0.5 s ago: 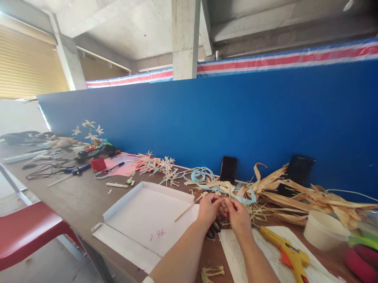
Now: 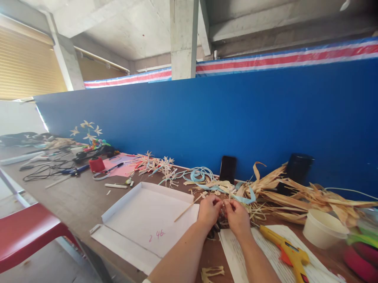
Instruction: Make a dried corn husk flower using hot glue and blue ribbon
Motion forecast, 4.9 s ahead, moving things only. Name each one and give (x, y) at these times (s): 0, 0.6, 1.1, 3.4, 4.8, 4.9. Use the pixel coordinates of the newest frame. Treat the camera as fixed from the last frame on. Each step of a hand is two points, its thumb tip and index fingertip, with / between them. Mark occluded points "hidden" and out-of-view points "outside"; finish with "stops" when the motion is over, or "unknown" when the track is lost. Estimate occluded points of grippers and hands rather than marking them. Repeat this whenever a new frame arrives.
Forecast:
left hand: (221, 202)/(222, 204) (224, 201)/(224, 196) (221, 196)/(222, 196) unknown
right hand: (225, 201)/(223, 201) (226, 201)/(223, 198) (224, 202)/(224, 194) (225, 202)/(223, 200) stops

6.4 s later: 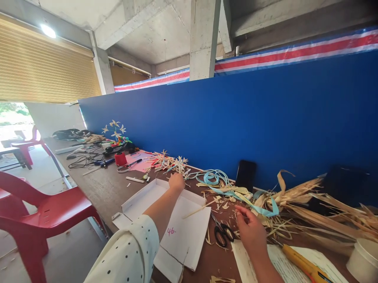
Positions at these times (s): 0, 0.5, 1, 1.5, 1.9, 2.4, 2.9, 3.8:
narrow corn husk strip: (236, 211) (236, 211) (236, 211) (236, 210) (236, 210) (236, 211) (238, 211) (244, 201)
left hand: (183, 181)/(183, 180) (186, 172)/(185, 174) (185, 181)/(184, 180) (183, 184)/(182, 182) (183, 184)/(183, 182) (182, 181)/(182, 180) (176, 168)/(177, 169) (232, 207)/(236, 206)
right hand: (239, 211)/(237, 207) (239, 211)/(237, 207) (239, 211)/(237, 207) (238, 211)/(236, 207) (239, 211)/(237, 207) (240, 212)/(237, 207) (241, 211)/(239, 206) (248, 200)/(248, 195)

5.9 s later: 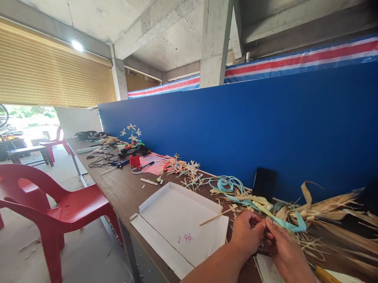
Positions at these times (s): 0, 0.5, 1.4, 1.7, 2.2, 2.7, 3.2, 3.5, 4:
narrow corn husk strip: (264, 222) (263, 220) (262, 218) (261, 217) (302, 231) (261, 229) (269, 215) (302, 221) (312, 230)
left hand: (264, 223)/(261, 223) (263, 222)/(261, 221) (261, 221)/(262, 217) (260, 220)/(262, 218) (235, 200)/(237, 202) (233, 200)/(235, 201) (223, 193)/(223, 193) (238, 202)/(239, 202) (268, 254)/(264, 249)

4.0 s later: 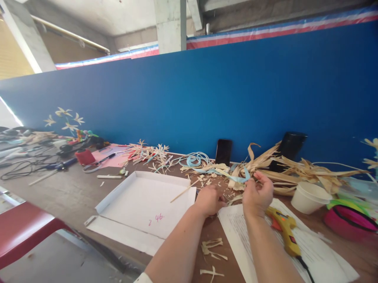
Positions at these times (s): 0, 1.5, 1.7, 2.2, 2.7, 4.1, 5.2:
black-handled scissors: (210, 206) (210, 206) (210, 206) (210, 206) (210, 206) (204, 196) (208, 194)
narrow corn husk strip: (253, 178) (222, 183) (224, 184) (229, 186) (226, 190) (192, 171) (193, 172)
right hand: (251, 178)/(258, 172) (231, 177)/(227, 174) (228, 178)/(225, 177) (234, 178)/(233, 178) (232, 178)/(230, 178) (212, 200)/(208, 196) (207, 189)/(207, 189)

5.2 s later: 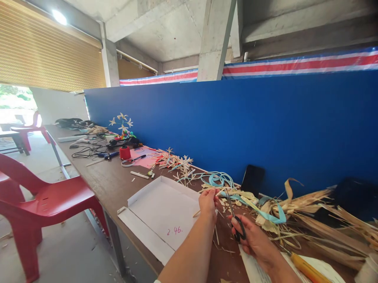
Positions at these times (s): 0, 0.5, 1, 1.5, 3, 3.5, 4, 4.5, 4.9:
black-handled scissors: (236, 222) (239, 223) (245, 224) (237, 228) (234, 244) stops
narrow corn husk strip: (217, 193) (225, 197) (227, 193) (228, 196) (253, 221) (261, 220) (253, 221) (251, 218) (248, 215)
left hand: (216, 187)/(215, 190) (224, 191)/(221, 195) (224, 191)/(223, 195) (230, 197)/(227, 198) (253, 227)/(248, 226) (251, 230)/(246, 228) (253, 226)/(248, 227) (250, 224)/(246, 224) (248, 219)/(244, 220)
right hand: (233, 217)/(230, 216) (232, 215)/(232, 214) (236, 216)/(237, 216) (235, 227)/(246, 237) (257, 212)/(259, 214) (288, 214)/(287, 214) (256, 212)/(255, 213) (256, 211)/(256, 215) (249, 213)/(248, 213)

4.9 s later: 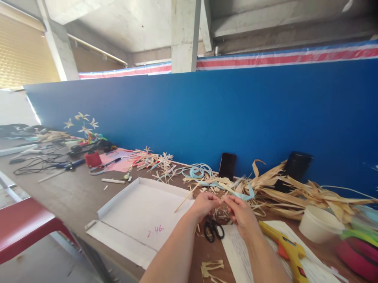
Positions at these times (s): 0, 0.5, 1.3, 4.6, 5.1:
left hand: (223, 202)/(220, 204) (222, 204)/(221, 205) (217, 193)/(215, 197) (206, 190)/(205, 187) (213, 188)/(212, 192)
right hand: (223, 197)/(223, 197) (225, 196)/(225, 198) (234, 193)/(233, 196) (225, 195)/(224, 198) (224, 196)/(225, 198)

